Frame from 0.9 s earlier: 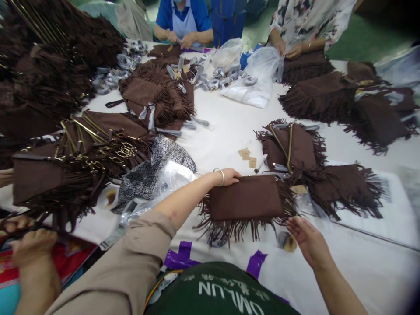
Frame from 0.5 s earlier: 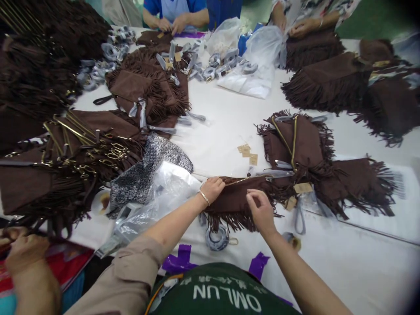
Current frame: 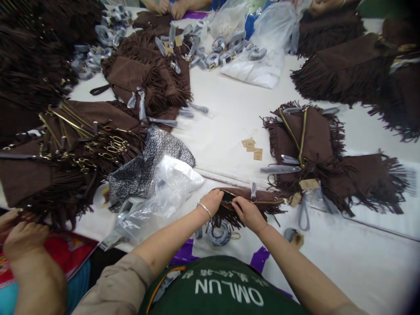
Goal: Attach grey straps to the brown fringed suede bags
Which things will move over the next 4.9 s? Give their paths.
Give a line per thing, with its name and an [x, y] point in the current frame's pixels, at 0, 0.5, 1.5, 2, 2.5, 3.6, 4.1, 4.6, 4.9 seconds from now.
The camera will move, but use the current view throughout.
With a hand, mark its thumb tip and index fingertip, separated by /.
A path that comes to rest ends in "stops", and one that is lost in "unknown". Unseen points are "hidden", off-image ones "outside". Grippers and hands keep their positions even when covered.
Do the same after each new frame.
left hand: [220, 198]/[222, 197] [224, 187]/[223, 185] [223, 189]/[222, 189] [221, 190]/[222, 189] [221, 192]/[223, 191] [221, 194]/[221, 194] [222, 187]/[222, 188] [229, 208]/[229, 206] [224, 246]/[236, 228]
right hand: [236, 205]/[234, 204] [231, 188]/[231, 189] [229, 192]/[229, 192] [227, 193]/[226, 194] [225, 193]/[224, 191] [224, 196]/[223, 193] [228, 184]/[228, 186] [226, 189]/[225, 190] [225, 189]/[225, 190]

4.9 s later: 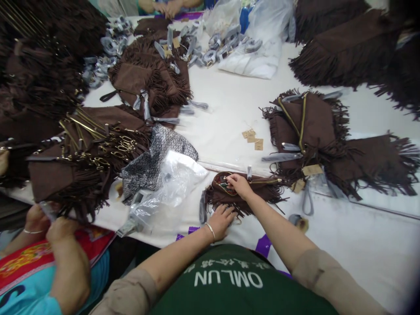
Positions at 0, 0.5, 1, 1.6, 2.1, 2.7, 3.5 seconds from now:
coiled grey strap with gold clasps: [220, 215] [215, 207] [217, 193] [216, 199] [217, 196] stops
left hand: [228, 231]/[239, 214] [217, 204]/[223, 196] [222, 181]/[225, 178] [218, 192]/[217, 190] [220, 182]/[219, 181] [223, 180]/[224, 180] [218, 171]/[218, 173]

